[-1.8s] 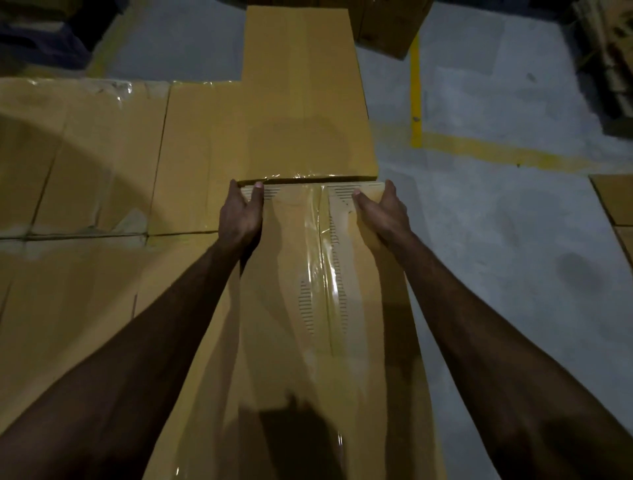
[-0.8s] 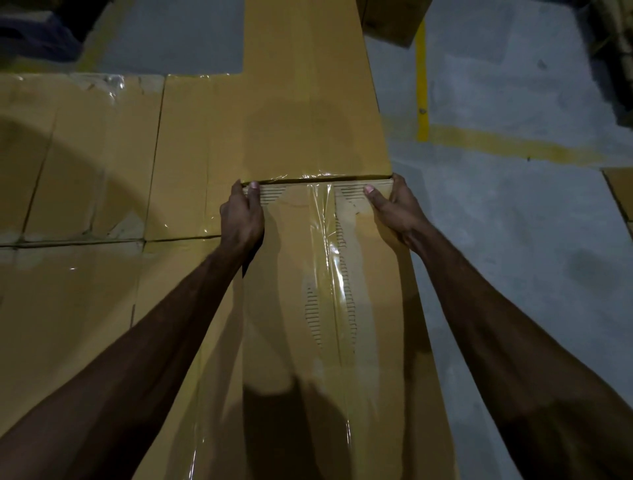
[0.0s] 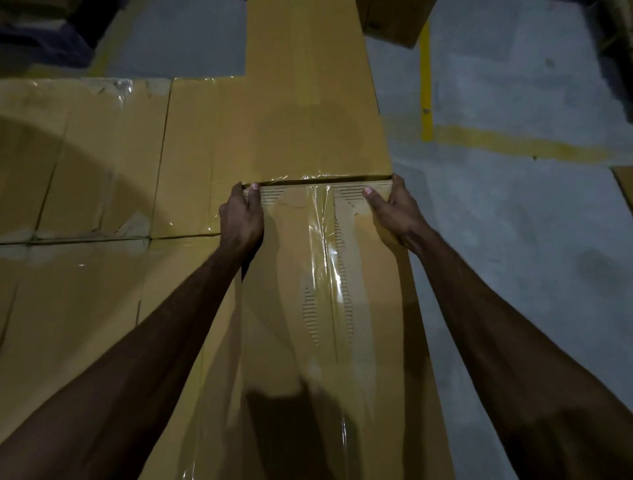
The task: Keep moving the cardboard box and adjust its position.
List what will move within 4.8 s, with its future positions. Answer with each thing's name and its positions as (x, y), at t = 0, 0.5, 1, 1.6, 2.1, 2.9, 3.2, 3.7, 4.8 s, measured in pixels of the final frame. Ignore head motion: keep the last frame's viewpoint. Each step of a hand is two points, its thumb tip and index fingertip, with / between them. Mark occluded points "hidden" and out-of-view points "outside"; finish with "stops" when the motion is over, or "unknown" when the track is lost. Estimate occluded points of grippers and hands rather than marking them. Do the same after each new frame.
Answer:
cardboard box with yellow tape and torn surface: (334, 332) (331, 339) (331, 339) (331, 339) (331, 339) (331, 339) (343, 345) (331, 346) (337, 362)
left hand: (253, 182)/(247, 188) (332, 265)/(307, 232) outside unknown
right hand: (364, 187)/(382, 175) (384, 227)/(398, 200) outside/(574, 469) unknown

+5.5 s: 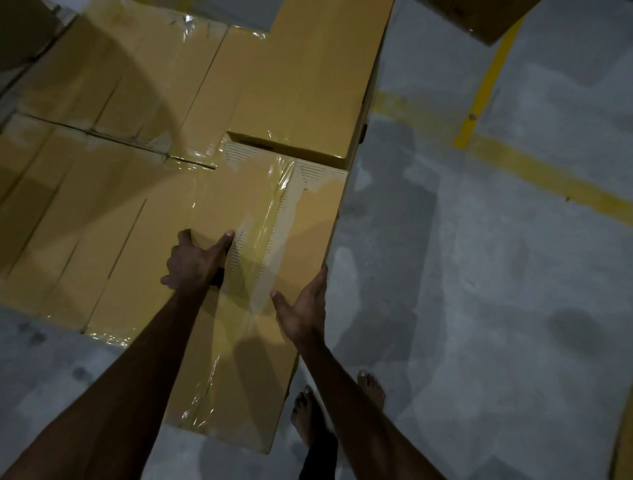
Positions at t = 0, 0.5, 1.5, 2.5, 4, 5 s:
cardboard box with yellow tape and torn surface: (253, 289) (251, 288) (254, 274) (254, 274) (251, 259) (263, 283)
plain taped cardboard box: (316, 64) (316, 64) (321, 63) (316, 71) (300, 72) (300, 72)
left hand: (231, 229)/(190, 235) (230, 229)/(189, 235) (261, 107)/(224, 103) (251, 116)/(231, 131) (236, 134)/(216, 174) (334, 138)/(300, 146)
right hand: (272, 289)/(327, 265) (268, 290)/(326, 264) (324, 146)/(363, 147) (321, 143)/(356, 152) (314, 174)/(349, 181) (461, 134)/(503, 150)

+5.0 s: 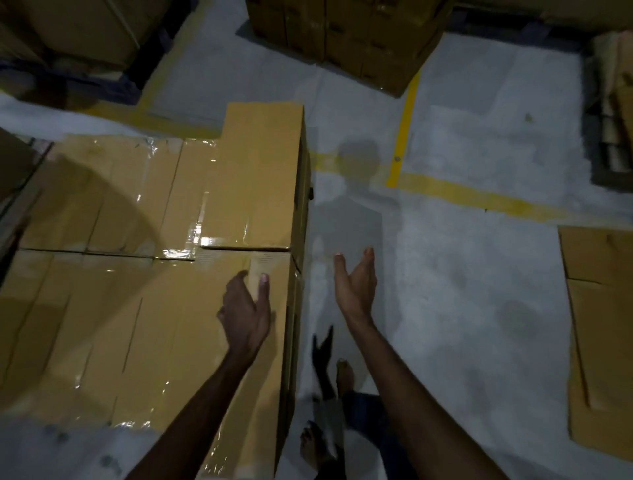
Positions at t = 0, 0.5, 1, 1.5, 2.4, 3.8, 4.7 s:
left hand: (262, 276)/(246, 272) (453, 126)/(423, 133) outside outside outside outside outside
right hand: (339, 252)/(372, 247) (474, 119)/(473, 119) outside outside outside outside outside

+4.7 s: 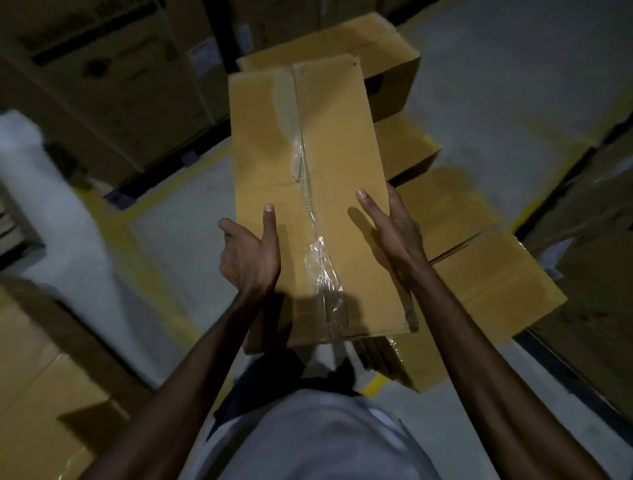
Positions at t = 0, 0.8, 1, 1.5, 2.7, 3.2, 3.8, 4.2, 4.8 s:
cardboard box with wrinkled clear tape: (312, 203) outside outside outside outside outside outside outside outside
left hand: (266, 206)/(240, 228) outside outside outside outside outside outside (30, 419)/outside (43, 417)/(14, 469)
right hand: (365, 190)/(376, 178) outside outside outside outside outside outside outside (19, 371)/outside

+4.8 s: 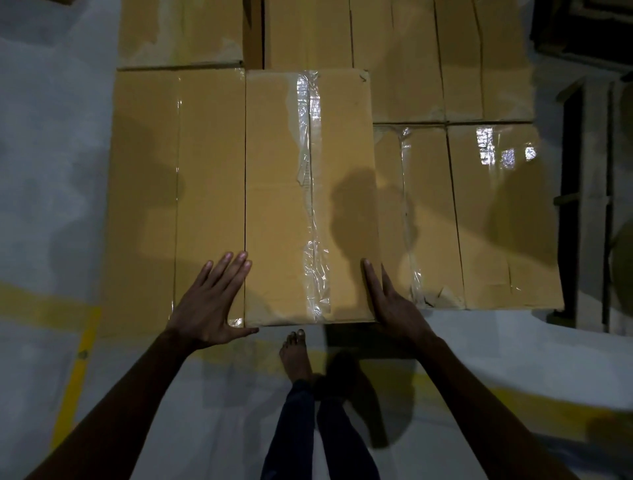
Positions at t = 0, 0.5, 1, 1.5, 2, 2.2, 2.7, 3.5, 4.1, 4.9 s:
cardboard box with wrinkled clear tape: (312, 193) (312, 195) (323, 188) stops
left hand: (260, 328)/(245, 262) (260, 322)/(246, 259) (222, 278)/(211, 232) unknown
right hand: (359, 320)/(371, 259) (343, 311)/(372, 247) (276, 243)/(341, 121) unknown

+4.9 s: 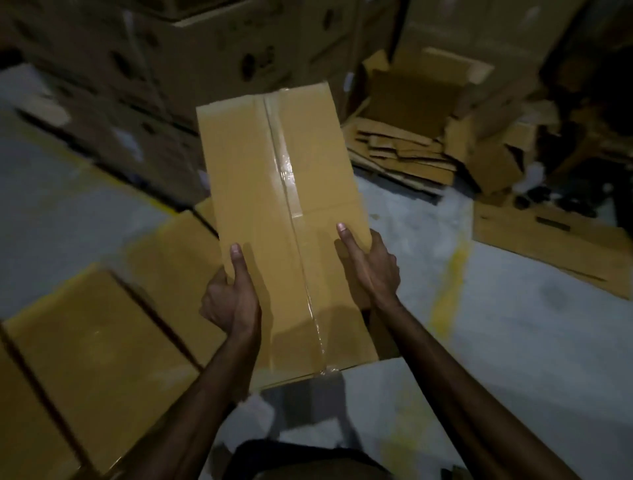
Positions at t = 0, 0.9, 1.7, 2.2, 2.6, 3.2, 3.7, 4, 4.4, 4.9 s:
cardboard box with straight clear-taped seam: (299, 230) outside outside outside outside hidden hidden hidden hidden outside
left hand: (228, 247)/(232, 268) (628, 169)/(586, 194) outside outside outside unknown
right hand: (344, 225)/(365, 227) outside outside outside outside unknown

